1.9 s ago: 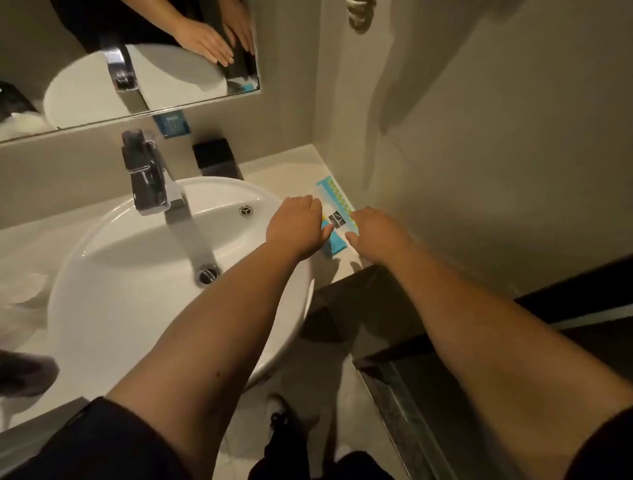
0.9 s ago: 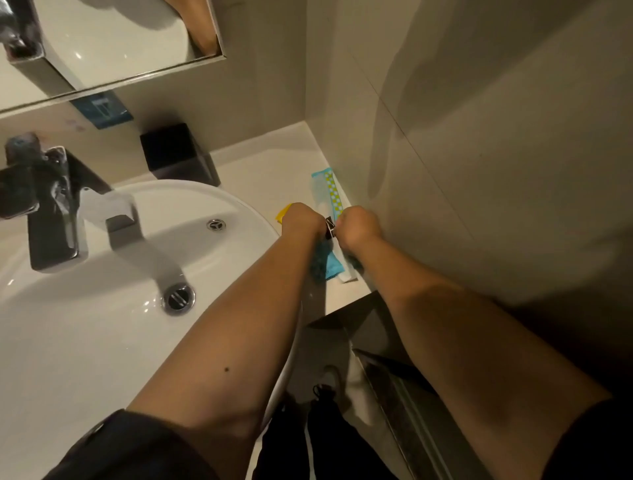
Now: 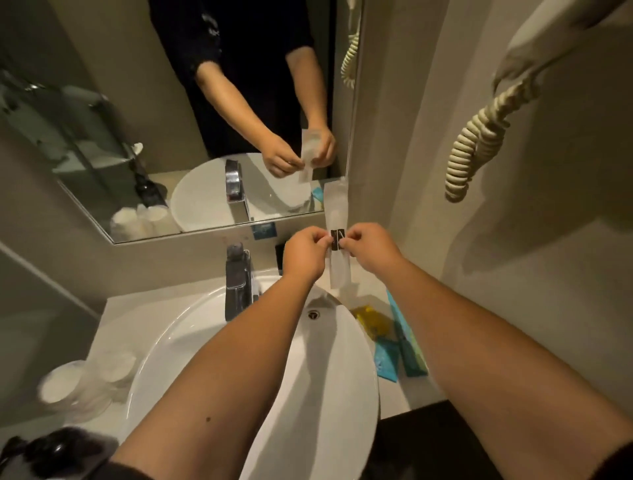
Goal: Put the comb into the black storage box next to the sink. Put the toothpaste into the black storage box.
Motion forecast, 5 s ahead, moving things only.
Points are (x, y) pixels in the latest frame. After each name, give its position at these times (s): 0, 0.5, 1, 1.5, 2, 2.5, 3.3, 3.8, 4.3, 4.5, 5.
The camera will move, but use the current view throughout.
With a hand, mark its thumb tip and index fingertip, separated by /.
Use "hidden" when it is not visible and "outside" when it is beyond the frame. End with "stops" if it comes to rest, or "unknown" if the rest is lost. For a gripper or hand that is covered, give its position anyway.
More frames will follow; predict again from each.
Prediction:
white comb packet with black label: (337, 238) (293, 230) (291, 252) stops
long turquoise packet with yellow dots: (408, 338) (408, 338) (408, 338) (408, 338) (408, 338) (408, 338) (407, 319) (410, 313) (364, 275) (336, 258) (295, 215)
left hand: (329, 237)/(332, 239) (285, 230)/(290, 232) (279, 247)/(281, 251) (278, 249)/(281, 253) (291, 258)/(285, 255) (376, 314)/(371, 305) (396, 327)/(392, 327) (397, 312)/(398, 315) (355, 273)/(358, 275) (328, 258)/(333, 260) (286, 222)/(293, 222)
right hand: (340, 242)/(343, 248) (297, 232)/(298, 237) (292, 251)/(296, 258) (295, 249)/(299, 255) (330, 244)/(333, 243) (417, 330)/(411, 323) (412, 339)/(414, 336) (409, 320)/(407, 323) (371, 288)/(371, 285) (341, 265)/(344, 259) (302, 230)/(308, 230)

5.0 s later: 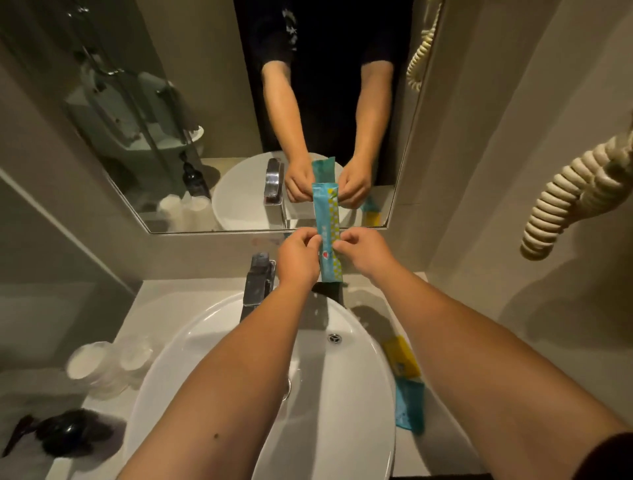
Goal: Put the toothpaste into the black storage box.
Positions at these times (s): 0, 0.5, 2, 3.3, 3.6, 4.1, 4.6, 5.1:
long turquoise packet with yellow dots: (327, 233) (324, 244) stops
small blue and yellow sachets: (405, 386) (405, 386) (405, 386) (397, 355) (399, 354) (395, 364) (346, 265) (325, 263)
left hand: (318, 235)/(325, 236) (313, 251)/(318, 252) (338, 301)/(329, 300) (347, 335)/(343, 309) (350, 333)/(346, 306) (349, 331)/(345, 304) (347, 335)/(343, 309) (348, 336)/(345, 309)
right hand: (335, 247)/(340, 249) (330, 260)/(335, 269) (380, 285)/(385, 279) (395, 351)/(408, 350) (400, 342)/(411, 350) (387, 360)/(397, 357) (344, 265)/(348, 258) (327, 264)/(329, 255)

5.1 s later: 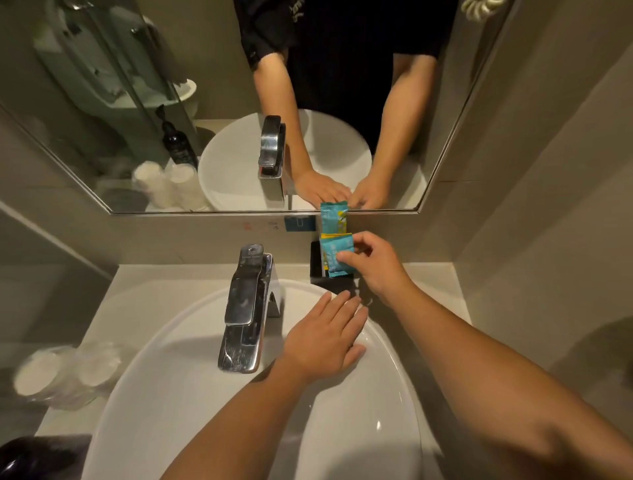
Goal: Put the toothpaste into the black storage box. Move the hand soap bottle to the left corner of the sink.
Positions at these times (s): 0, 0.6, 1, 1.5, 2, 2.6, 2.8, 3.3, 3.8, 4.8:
small blue and yellow sachets: (336, 254) (329, 258) (324, 265) (326, 272) stops
left hand: (361, 343)/(358, 309) (362, 342)/(360, 308) (362, 342)/(360, 307) (362, 343)/(358, 311) (363, 342)/(361, 307) (350, 401)/(345, 354) (326, 449)/(314, 391) outside outside outside
right hand: (337, 256)/(340, 244) (334, 263)/(339, 255) (343, 271)/(346, 257) (347, 267)/(342, 267) (382, 281)/(376, 278) (379, 407)/(395, 366) (351, 458)/(374, 394) outside outside outside/(8, 442)

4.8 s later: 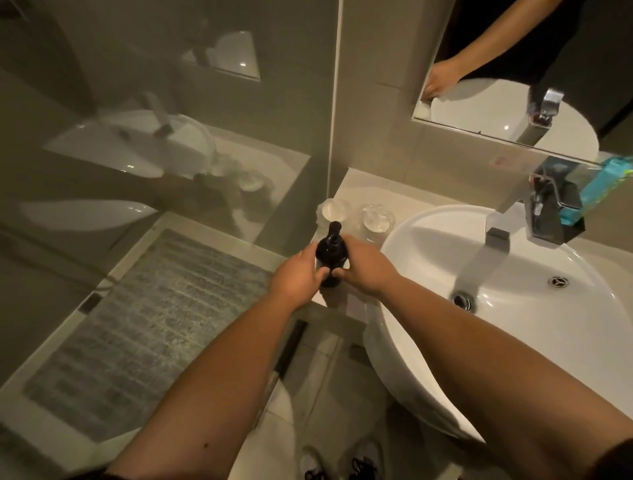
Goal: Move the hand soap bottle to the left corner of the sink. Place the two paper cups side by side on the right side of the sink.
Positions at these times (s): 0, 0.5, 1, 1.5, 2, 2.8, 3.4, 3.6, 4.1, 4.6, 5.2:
dark hand soap pump bottle: (331, 255) (346, 221) (407, 151) (410, 163) (409, 170) stops
plastic-wrapped white paper cup: (376, 222) (376, 222) (376, 222) (376, 222) (376, 222) (376, 222) (376, 222) (376, 222) (374, 226) (366, 227) (394, 179)
left hand: (326, 266)/(320, 241) (338, 234)/(335, 201) (399, 161)/(404, 137) (402, 168)/(404, 151) (401, 173)/(402, 157) (402, 172)/(404, 156) (391, 168)/(388, 150) (379, 169)/(374, 155) (364, 240)/(356, 230) (366, 240)/(362, 230) (389, 194)/(380, 179)
right hand: (332, 273)/(333, 241) (345, 241)/(351, 206) (405, 168)/(414, 135) (407, 172)/(416, 152) (405, 177)/(418, 163) (408, 176)/(420, 162) (416, 170)/(435, 150) (411, 173)/(422, 156) (389, 232)/(390, 218) (372, 238)/(376, 219) (400, 192)/(405, 174)

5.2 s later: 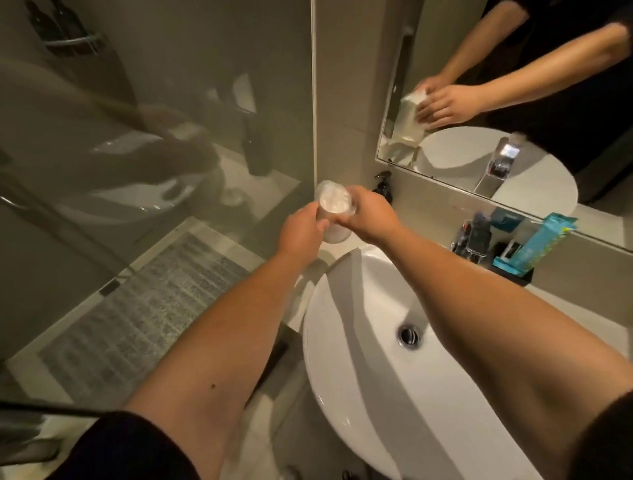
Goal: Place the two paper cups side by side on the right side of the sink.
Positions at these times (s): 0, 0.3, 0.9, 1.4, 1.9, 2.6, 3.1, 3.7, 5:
plastic-wrapped white paper cup: (335, 209) (351, 234) (465, 327) (576, 328) (577, 303) (560, 297) stops
left hand: (324, 222)/(322, 208) (333, 245)/(335, 236) (451, 332)/(453, 320) (566, 334)/(565, 326) (579, 307)/(570, 297) (544, 296)/(540, 290) (542, 299)/(544, 286) (548, 348)/(545, 321) (281, 268)/(272, 247)
right hand: (323, 220)/(337, 206) (335, 248)/(352, 229) (454, 339)/(477, 324) (587, 351)/(603, 329) (581, 314)/(600, 298) (561, 304)/(578, 292) (569, 310)/(598, 289) (590, 360)/(606, 340) (299, 267)/(311, 248)

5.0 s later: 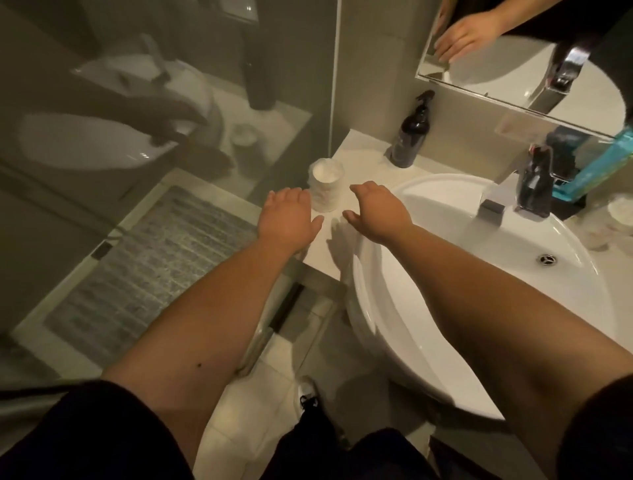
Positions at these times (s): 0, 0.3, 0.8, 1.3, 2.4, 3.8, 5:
plastic-wrapped white paper cup: (325, 182) (325, 182) (327, 173) (325, 174) (589, 311) outside outside
left hand: (321, 214)/(305, 191) (310, 194)/(298, 177) (318, 184)/(311, 173) (317, 186)/(311, 180) (568, 316)/(556, 296) outside/(626, 250) outside/(625, 264)
right hand: (343, 211)/(351, 189) (329, 193)/(337, 173) (330, 181)/(342, 160) (330, 185)/(335, 164) (591, 332)/(611, 305) outside outside

